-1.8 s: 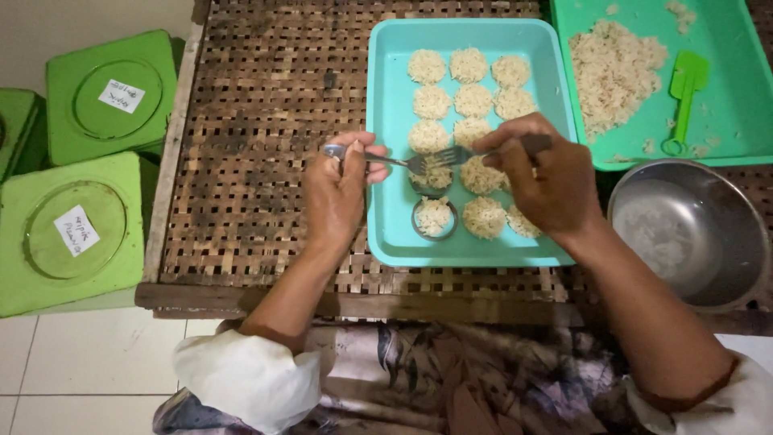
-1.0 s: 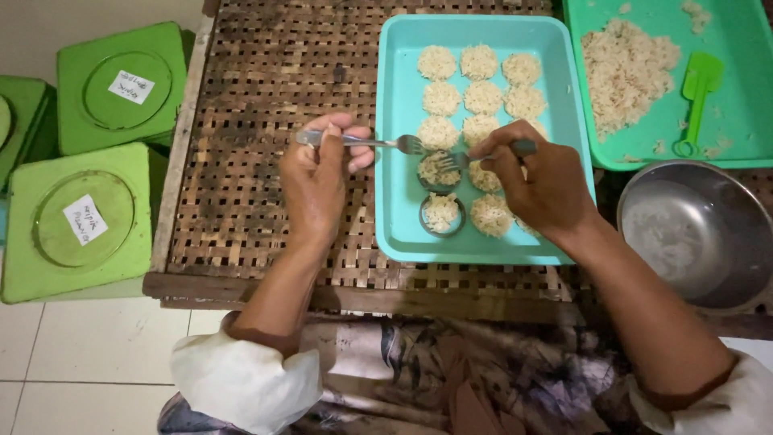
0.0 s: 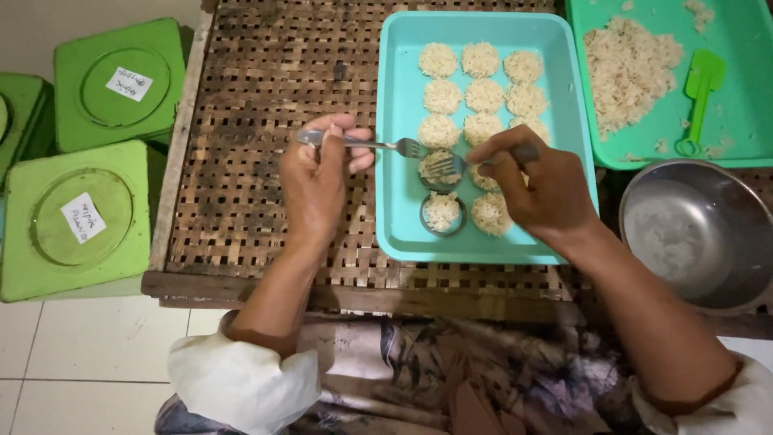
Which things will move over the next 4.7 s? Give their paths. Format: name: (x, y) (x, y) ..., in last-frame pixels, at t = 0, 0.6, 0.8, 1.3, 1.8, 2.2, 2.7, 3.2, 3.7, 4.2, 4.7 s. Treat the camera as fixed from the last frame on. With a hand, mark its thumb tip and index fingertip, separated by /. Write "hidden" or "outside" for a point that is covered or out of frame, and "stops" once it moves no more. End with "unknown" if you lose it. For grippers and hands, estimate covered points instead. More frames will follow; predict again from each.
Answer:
silver metal fork: (364, 144) (361, 146) (362, 150) (372, 154) (378, 151) (388, 152) (391, 158) (398, 163) (377, 150) stops
dark metal fork: (483, 161) (465, 153) (473, 160) (501, 152) (502, 143) (487, 155) (489, 161) (494, 159) (501, 147) (484, 151) (479, 153)
left hand: (331, 129)/(347, 118) (333, 132)/(349, 122) (337, 134)/(353, 126) (346, 139)/(362, 131) (352, 135)/(367, 128) (363, 137)/(381, 131) (365, 142)/(383, 136) (377, 147)/(395, 143) (353, 134)/(369, 128) stops
right hand: (493, 150)/(476, 154) (474, 144)/(456, 149) (481, 150)/(469, 155) (517, 136)/(502, 144) (521, 136)/(522, 169) (497, 145)/(479, 151) (499, 146)/(481, 157) (500, 148)/(486, 155) (510, 138)/(493, 143) (493, 149)/(477, 155) (494, 149)/(474, 149)

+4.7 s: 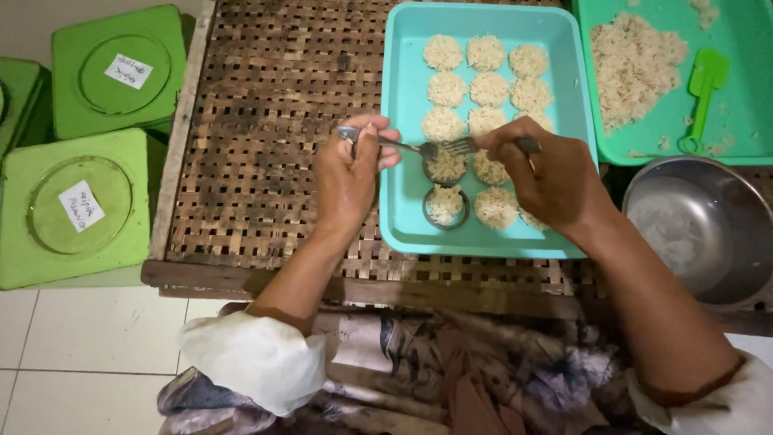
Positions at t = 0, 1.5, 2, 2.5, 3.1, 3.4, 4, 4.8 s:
silver metal fork: (389, 141) (404, 145) (362, 123) (369, 132) (369, 145) (378, 191) (393, 200) (398, 197)
dark metal fork: (489, 145) (485, 152) (486, 155) (481, 144) (533, 175) (493, 197) (499, 194) (509, 186)
left hand: (367, 128)/(383, 121) (383, 131)/(401, 125) (335, 113)/(348, 102) (345, 119)/(360, 108) (343, 132)/(359, 119) (353, 179)/(370, 172) (374, 192)/(389, 189) (379, 189)/(393, 188)
right hand: (505, 141)/(485, 141) (498, 147)/(480, 152) (499, 152)/(482, 160) (496, 140)/(480, 144) (545, 166)/(538, 170) (500, 196)/(492, 197) (507, 202)/(495, 191) (518, 191)/(508, 179)

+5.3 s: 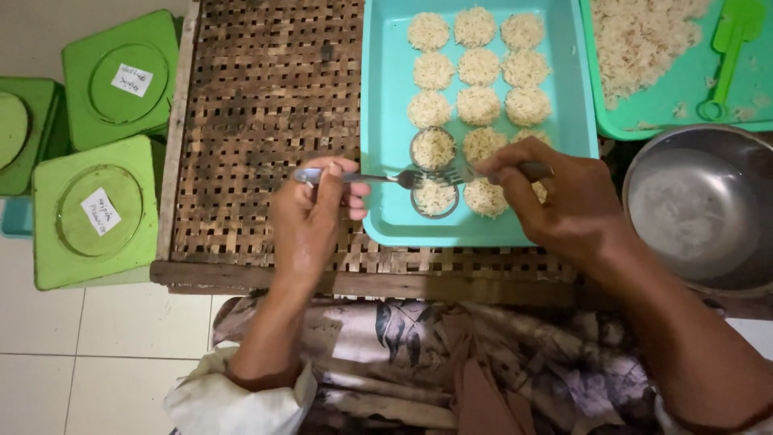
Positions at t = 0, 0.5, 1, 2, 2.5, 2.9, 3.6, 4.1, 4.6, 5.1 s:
silver metal fork: (361, 178) (368, 180) (377, 179) (367, 178) (362, 183) (360, 181) (358, 183) (359, 181) (367, 187) (364, 188)
left hand: (338, 170)/(353, 166) (349, 176)/(363, 171) (356, 173)/(372, 168) (340, 172)/(359, 168) (343, 177)/(359, 173) (337, 175)/(355, 172) (341, 176)/(357, 174) (337, 175)/(355, 171) (347, 179)/(363, 177) (341, 180)/(359, 178)
right hand: (503, 179)/(490, 170) (498, 172)/(485, 168) (486, 186)/(475, 172) (518, 167)/(505, 158) (515, 165)/(506, 163) (499, 173)/(494, 167) (503, 177)/(495, 174) (491, 176)/(487, 169) (489, 184)/(483, 177) (492, 183)/(485, 177)

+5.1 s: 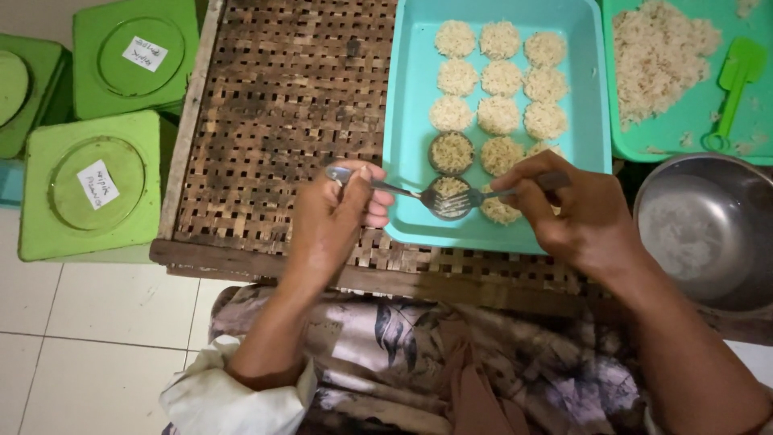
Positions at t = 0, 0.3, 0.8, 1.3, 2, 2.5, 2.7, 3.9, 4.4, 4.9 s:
silver metal fork: (385, 186) (392, 187) (396, 183) (398, 184) (390, 173) (392, 169) (399, 168) (412, 168) (411, 165) (376, 135)
dark metal fork: (501, 191) (501, 193) (509, 187) (511, 184) (518, 176) outside outside (756, 18) (758, 25) outside
left hand: (364, 176)/(381, 175) (374, 176)/(390, 178) (375, 171)/(392, 169) (378, 176)/(393, 174) (363, 162)/(381, 167) (367, 162)/(382, 159) (376, 161)/(392, 162) (394, 163)/(410, 162) (392, 159)/(410, 159) (342, 136)/(372, 120)
right hand: (513, 192)/(506, 186) (511, 193)/(502, 193) (512, 191)/(508, 187) (522, 185)/(516, 181) (532, 166)/(519, 156) outside outside outside outside outside

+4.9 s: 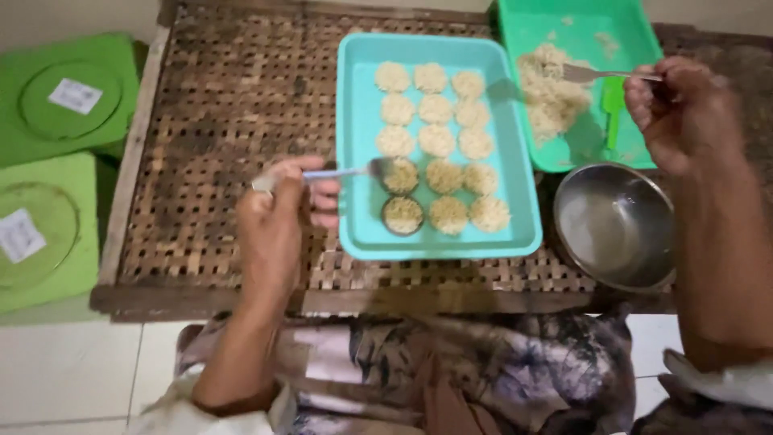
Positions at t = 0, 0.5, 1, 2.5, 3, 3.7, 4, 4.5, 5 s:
silver metal fork: (326, 174) (317, 163) (345, 169) (352, 196) (352, 201) (350, 201) (352, 204) (322, 190) (342, 200)
dark metal fork: (609, 74) (461, 164) (459, 166) (460, 195) (458, 197) (462, 194) (461, 197) (475, 187) (460, 190)
left hand: (297, 176)/(322, 162) (287, 151)/(317, 150) (316, 158)/(340, 161) (326, 187)/(348, 186) (329, 192)/(348, 193) (319, 188)/(342, 193) (329, 191)/(350, 195) (288, 179)/(313, 178) (312, 188)/(335, 188)
right hand: (673, 76)/(670, 71) (472, 153)/(460, 153) (468, 161)/(456, 161) (472, 192)/(466, 194) (472, 194)/(464, 195) (473, 183)/(467, 188) (467, 192)/(461, 197) (485, 172)/(479, 185) (469, 183)/(464, 188)

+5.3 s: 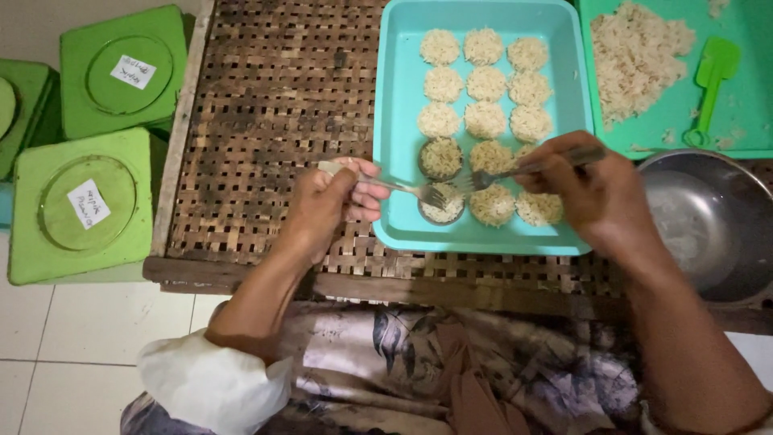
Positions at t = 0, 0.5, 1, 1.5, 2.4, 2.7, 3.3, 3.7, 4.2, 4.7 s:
silver metal fork: (383, 182) (387, 163) (387, 162) (390, 161) (378, 147) (391, 152) (359, 141) (372, 149) stops
dark metal fork: (529, 169) (750, 27) (693, 10) (692, 29) (489, 143) (499, 143) (499, 144) (506, 133) (489, 143) (510, 131)
left hand: (354, 168)/(377, 169) (351, 152)/(378, 151) (357, 152)/(380, 150) (359, 151)/(383, 149) (345, 140)/(377, 131) (362, 145)/(388, 138) (323, 133)/(351, 126) (339, 144)/(369, 139) stops
right hand: (543, 158)/(535, 165) outside outside/(704, 4) (725, 17)/(722, 16) (492, 132)/(484, 135) (517, 131)/(503, 127) (513, 138)/(502, 139) (523, 128)/(513, 128) (501, 137)/(494, 136) (517, 129)/(510, 126)

